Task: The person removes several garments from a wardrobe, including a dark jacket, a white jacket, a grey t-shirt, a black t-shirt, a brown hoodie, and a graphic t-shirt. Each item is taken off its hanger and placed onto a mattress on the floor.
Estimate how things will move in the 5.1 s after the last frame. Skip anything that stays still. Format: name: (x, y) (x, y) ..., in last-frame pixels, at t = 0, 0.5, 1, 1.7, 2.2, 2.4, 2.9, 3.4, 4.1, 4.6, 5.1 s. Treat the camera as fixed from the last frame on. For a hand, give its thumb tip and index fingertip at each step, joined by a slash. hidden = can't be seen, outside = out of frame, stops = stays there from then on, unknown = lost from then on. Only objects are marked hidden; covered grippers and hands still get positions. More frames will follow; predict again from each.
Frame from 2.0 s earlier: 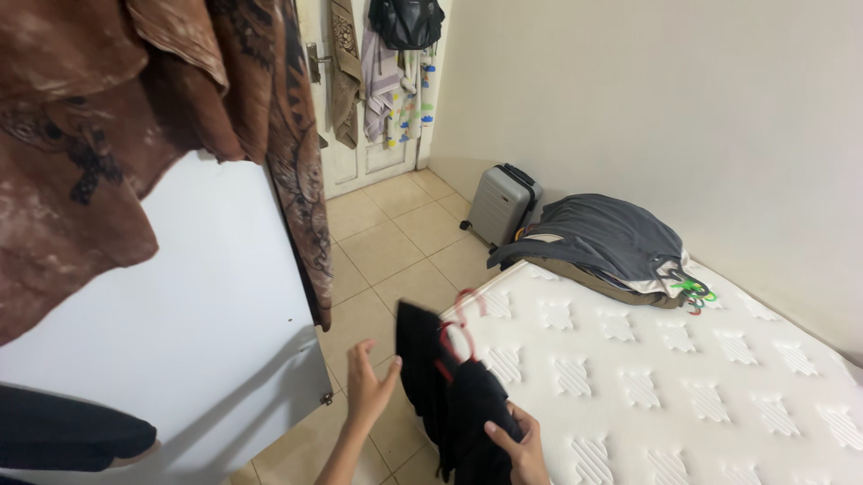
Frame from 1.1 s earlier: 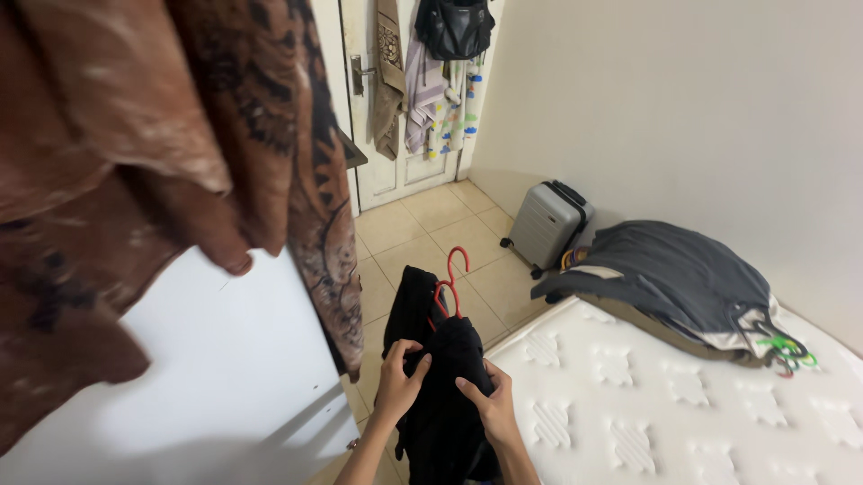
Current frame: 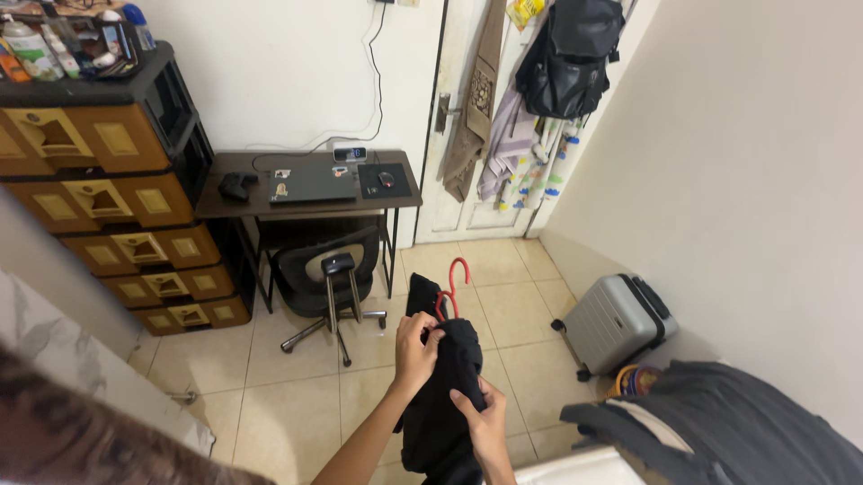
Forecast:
black jacket on a red hanger: (442, 401) (458, 345) (449, 294) (467, 288) (508, 258) (527, 255) (585, 264) (624, 255) (605, 249) (655, 246) (680, 262)
left hand: (443, 328)/(434, 328) (485, 280)/(469, 272) (409, 209)/(401, 198) (444, 215)/(418, 219) (506, 190)/(479, 192) (535, 178)/(510, 181) (594, 175)/(576, 185) (611, 196)/(595, 203) (633, 215)/(624, 223) (673, 202)/(659, 205) (758, 237)/(739, 234)
right hand: (452, 392)/(451, 381) (490, 331)/(491, 339) (461, 283)/(478, 292) (548, 259)/(551, 256) (579, 259)/(575, 254) (594, 273)/(591, 271) (665, 285)/(657, 289) (706, 265)/(698, 268) (687, 243)/(672, 253) (716, 268)/(698, 270) (696, 304)/(680, 297)

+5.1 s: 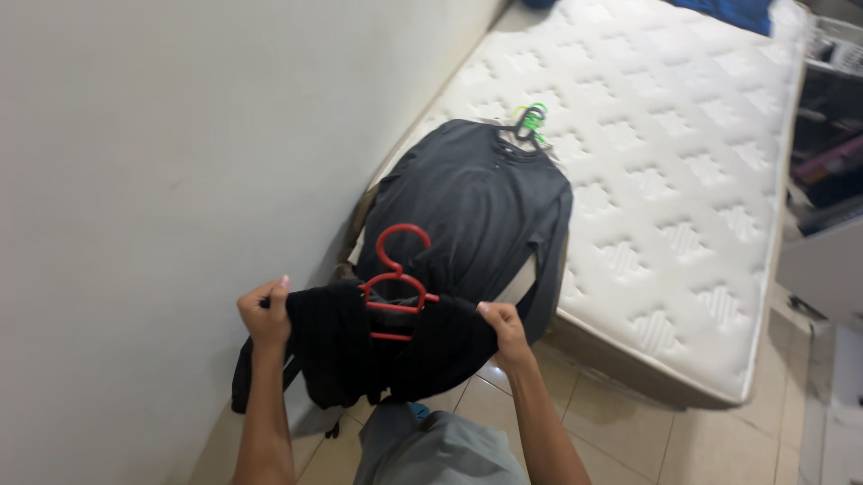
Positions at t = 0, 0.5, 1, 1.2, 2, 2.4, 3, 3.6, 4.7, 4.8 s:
black jacket on a red hanger: (378, 353) (436, 280) (462, 192) (478, 167) (489, 184) (490, 178) (505, 161) (505, 161) hidden hidden
left hand: (282, 279)/(275, 304) (373, 191)/(354, 211) (433, 97)/(407, 113) (470, 94)/(437, 90) (487, 119)/(465, 120) (490, 117)/(471, 115) (546, 104)/(542, 82) (680, 232)/(696, 207) outside outside
right hand: (483, 308)/(481, 328) (537, 273)/(530, 287) (572, 187)/(564, 193) (596, 147)/(591, 169) (570, 160)/(563, 176) (571, 153)/(564, 166) (619, 171)/(621, 175) (728, 333)/(731, 337) outside outside

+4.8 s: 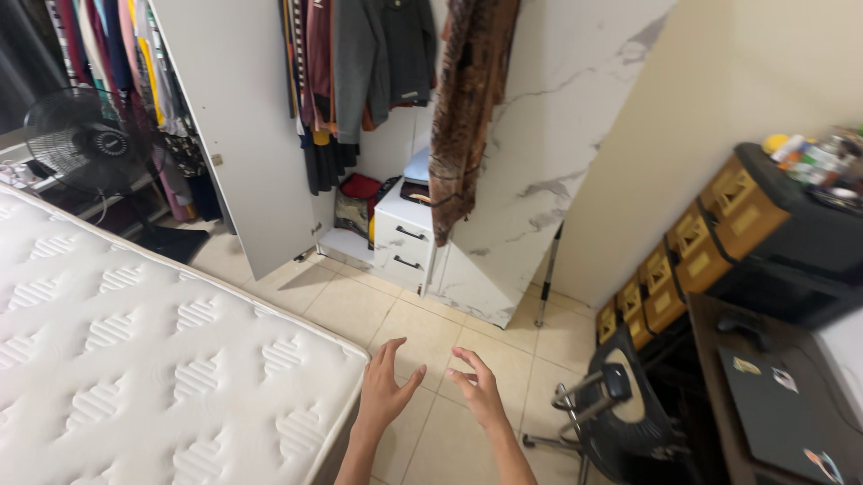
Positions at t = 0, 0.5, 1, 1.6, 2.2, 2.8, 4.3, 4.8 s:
brown hoodie with black sleeves on a black hanger: hidden hidden (482, 75) (482, 75) (482, 75) (482, 75) (482, 75) (522, 44)
left hand: (423, 367)/(403, 338) (373, 277)/(358, 255) (363, 208)/(359, 191) (365, 183)/(362, 180) (297, 146)/(282, 122) (293, 123)/(261, 105) (469, 18)/outside outside
right hand: (450, 371)/(453, 350) (397, 279)/(395, 264) (384, 215)/(380, 201) (376, 191)/(379, 178) (321, 151)/(334, 137) (308, 131)/(333, 114) (462, 17)/outside outside

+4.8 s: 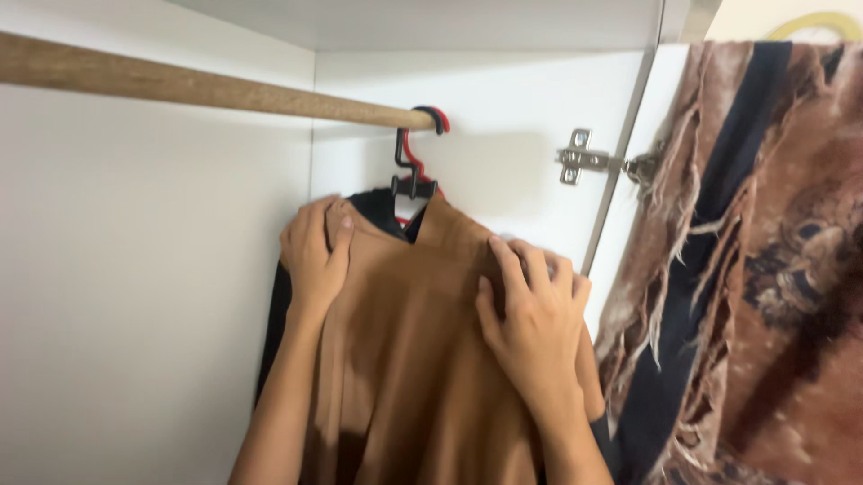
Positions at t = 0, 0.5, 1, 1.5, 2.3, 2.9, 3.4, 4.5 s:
brown hoodie with black sleeves on a black hanger: (425, 364) (423, 343) (418, 358) outside outside outside outside outside
left hand: (347, 219)/(334, 198) (350, 217)/(332, 220) (324, 244)/(307, 253) outside outside outside outside outside
right hand: (485, 281)/(497, 235) (512, 265)/(499, 238) (484, 231)/(472, 213) outside unknown

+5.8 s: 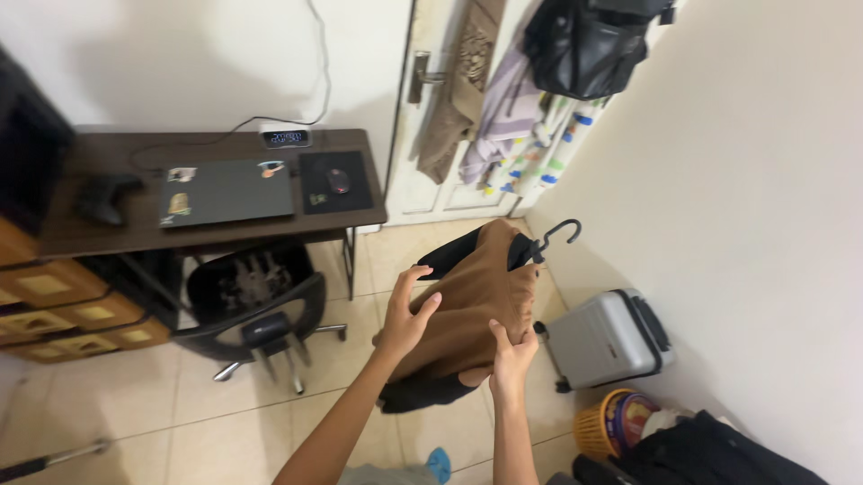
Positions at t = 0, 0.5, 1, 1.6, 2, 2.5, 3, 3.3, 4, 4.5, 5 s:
brown hoodie with black sleeves on a black hanger: (465, 310) (579, 375) (663, 424) (642, 358) (646, 291) (678, 326) (772, 428) (798, 458) outside outside outside
left hand: (438, 297)/(430, 276) (611, 317)/(607, 292) (670, 285)/(662, 286) (640, 277)/(621, 294) (673, 201)/(665, 227) (740, 247)/(726, 256) outside/(840, 369) outside outside outside outside
right hand: (494, 321)/(502, 311) (611, 371)/(613, 364) (713, 459)/outside (749, 364)/(738, 383) (726, 341)/(710, 359) (804, 409)/(770, 409) outside outside outside outside outside

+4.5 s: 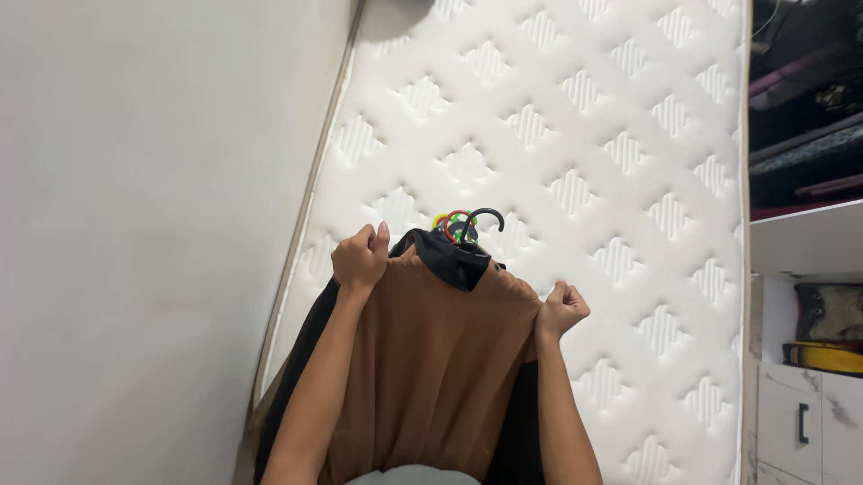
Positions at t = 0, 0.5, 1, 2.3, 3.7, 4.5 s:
brown hoodie with black sleeves on a black hanger: (431, 370) (433, 355) (433, 395) hidden hidden hidden
left hand: (383, 225)/(373, 251) (386, 224)/(381, 242) (439, 225)/(433, 240) outside outside outside
right hand: (562, 283)/(561, 308) (526, 268)/(525, 286) (594, 282)/(588, 306) outside outside outside

